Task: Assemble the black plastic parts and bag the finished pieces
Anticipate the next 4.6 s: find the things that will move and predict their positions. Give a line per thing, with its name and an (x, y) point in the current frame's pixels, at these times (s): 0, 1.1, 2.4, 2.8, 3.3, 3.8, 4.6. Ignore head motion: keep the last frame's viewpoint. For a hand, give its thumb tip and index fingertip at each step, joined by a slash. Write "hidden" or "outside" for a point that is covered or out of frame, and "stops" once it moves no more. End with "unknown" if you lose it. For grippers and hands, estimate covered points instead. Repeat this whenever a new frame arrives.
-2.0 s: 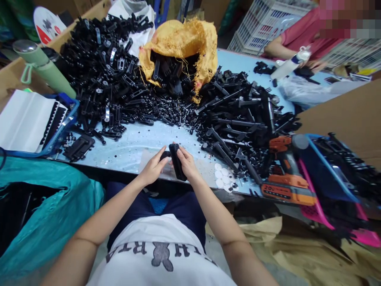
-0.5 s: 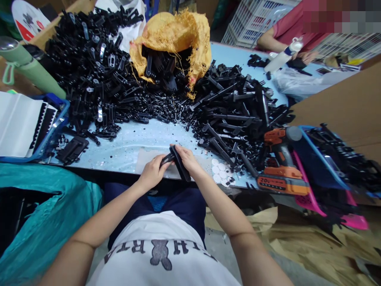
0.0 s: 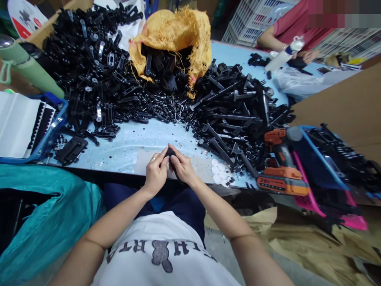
black plastic channel housing: (173, 159) (160, 160) (156, 163) (157, 163) (166, 160) stops
short black plastic link: (167, 156) hidden hidden hidden hidden (155, 170) (155, 170)
long black plastic arm: hidden (206, 134) (180, 167) (180, 164) (186, 165) stops
left hand: (165, 159)/(168, 150) (165, 164)/(168, 156) (174, 172)/(170, 155) (174, 171)/(171, 159) (176, 163)/(176, 151) (177, 123)/(178, 124) (146, 156)/(151, 158)
right hand: (172, 157)/(167, 145) (208, 137)/(213, 134) (186, 169)/(188, 165) (185, 168)/(188, 163) (189, 168)/(192, 163) (189, 126)/(190, 126) (185, 151)/(183, 149)

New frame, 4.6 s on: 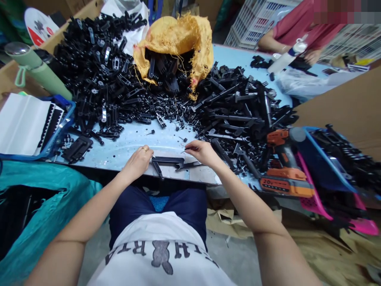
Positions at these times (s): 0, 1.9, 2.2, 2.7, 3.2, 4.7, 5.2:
black plastic channel housing: (168, 160) (189, 196) (166, 141) (161, 131) stops
long black plastic arm: (189, 165) (203, 196) hidden hidden hidden hidden hidden
black plastic channel housing: hidden hidden hidden (182, 104) (181, 153) (173, 158) (171, 155)
short black plastic link: hidden hidden hidden hidden (134, 122) (162, 151) (164, 171)
left hand: (148, 156)/(153, 158) (172, 195)/(188, 179) (176, 149)/(170, 135) (134, 114)/(128, 116) (137, 126)/(134, 118) (161, 153)/(160, 141) (164, 156)/(171, 152)
right hand: (186, 151)/(184, 149) (168, 172)/(161, 161) (175, 103)/(174, 101) (181, 113)/(184, 112) (183, 159)/(185, 151) (174, 143)/(171, 134) (208, 98)/(213, 86)

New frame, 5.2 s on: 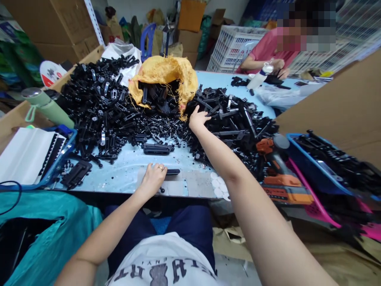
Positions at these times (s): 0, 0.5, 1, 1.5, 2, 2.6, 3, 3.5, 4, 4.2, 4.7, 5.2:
black plastic channel housing: (167, 172) (165, 175) (163, 176) (161, 178) (165, 176) (165, 176) (167, 175) (165, 176) (166, 175) (167, 177) (178, 207) (155, 154)
long black plastic arm: hidden hidden (189, 186) (192, 176) (188, 176) (184, 181) (184, 181) (184, 181) (187, 179) (186, 181) (170, 186) hidden
left hand: (160, 173)/(166, 169) (167, 178)/(169, 172) (176, 179)/(178, 174) (181, 191)/(175, 178) (169, 133)/(170, 134) (148, 166)/(150, 165) (149, 173)/(153, 173) (150, 176)/(154, 171) (177, 188)/(175, 174) (173, 185)/(170, 174) (162, 211)/(177, 189) (162, 146)/(157, 141)
right hand: (196, 117)/(198, 107) (226, 121)/(224, 121) (187, 191)/(190, 187) (186, 185)/(190, 181) (185, 173)/(187, 170) (174, 142)/(175, 140) (179, 168)/(182, 166) (178, 177)/(180, 179) (181, 187)/(177, 176) (184, 186)/(191, 178) (181, 181)/(167, 173) (171, 112)/(170, 112)

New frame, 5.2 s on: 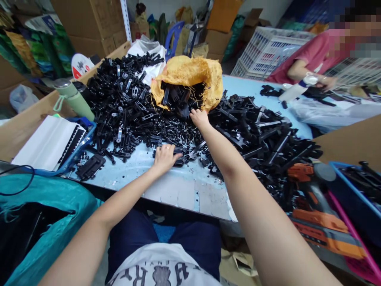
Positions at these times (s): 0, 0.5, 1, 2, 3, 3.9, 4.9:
black plastic channel housing: hidden (193, 130) (192, 174) (176, 188) (169, 185) (180, 184) (180, 184)
short black plastic link: hidden (163, 133) (180, 169) (166, 180) hidden (172, 193) (172, 193)
long black plastic arm: hidden hidden hidden hidden (195, 200) (199, 196) (207, 198)
left hand: (179, 152)/(174, 145) (168, 133)/(164, 126) (179, 172)/(182, 161) (172, 183)/(177, 170) (189, 207)/(185, 185) (202, 156)/(203, 159) (165, 178)/(164, 177)
right hand: (193, 115)/(191, 116) (190, 134)/(189, 121) (191, 171)/(184, 158) (192, 157)/(187, 146) (193, 203)/(197, 200) (201, 199)/(203, 193) (205, 151)/(200, 150)

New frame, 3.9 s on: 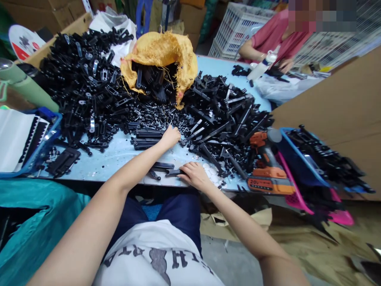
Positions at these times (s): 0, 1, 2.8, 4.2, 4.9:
black plastic channel housing: (162, 165) (162, 165) (172, 200) (145, 152) (145, 152)
long black plastic arm: (177, 172) (184, 172) (184, 199) hidden hidden
black plastic channel housing: hidden hidden hidden (168, 163) (156, 166)
left hand: (179, 137)/(180, 139) (144, 161)/(144, 161) (166, 188)/(168, 178) (148, 162)/(151, 156) (151, 165)/(154, 155)
right hand: (180, 175)/(182, 170) (180, 132)/(176, 131) (163, 173)/(153, 168) (169, 167)/(168, 156) (156, 167)/(153, 153)

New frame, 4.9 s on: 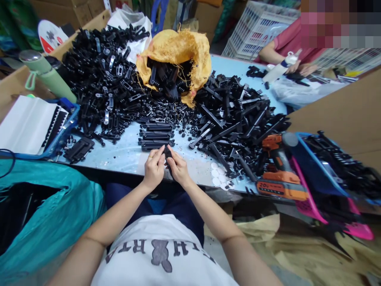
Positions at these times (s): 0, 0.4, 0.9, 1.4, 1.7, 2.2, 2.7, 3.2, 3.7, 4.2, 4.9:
black plastic channel housing: (169, 159) (172, 167) (163, 163) (164, 162) (162, 163) (167, 164) (167, 164) (162, 163) stops
short black plastic link: (164, 153) hidden hidden hidden hidden (154, 172) (154, 172) (154, 172) (154, 172) (154, 172) (150, 168)
long black plastic arm: hidden hidden (202, 138) (181, 172) (182, 169) (187, 172) stops
left hand: (163, 159)/(165, 149) (165, 166)/(177, 163) (167, 166)/(169, 159) (176, 170)/(176, 162) (176, 174)/(172, 164) (178, 152)/(178, 151) (179, 138)/(177, 137) (150, 158)/(147, 160) (147, 162)/(151, 157) (146, 163)/(148, 159) (150, 174)/(145, 178)
right hand: (167, 161)/(164, 148) (200, 128)/(204, 127) (201, 145)/(205, 131) (182, 175)/(184, 171) (181, 173)/(183, 169) (185, 139)/(186, 128) (191, 142)/(187, 142) (178, 162)/(176, 162) (177, 171)/(172, 164) (177, 172)/(172, 164) (152, 168)/(144, 158)

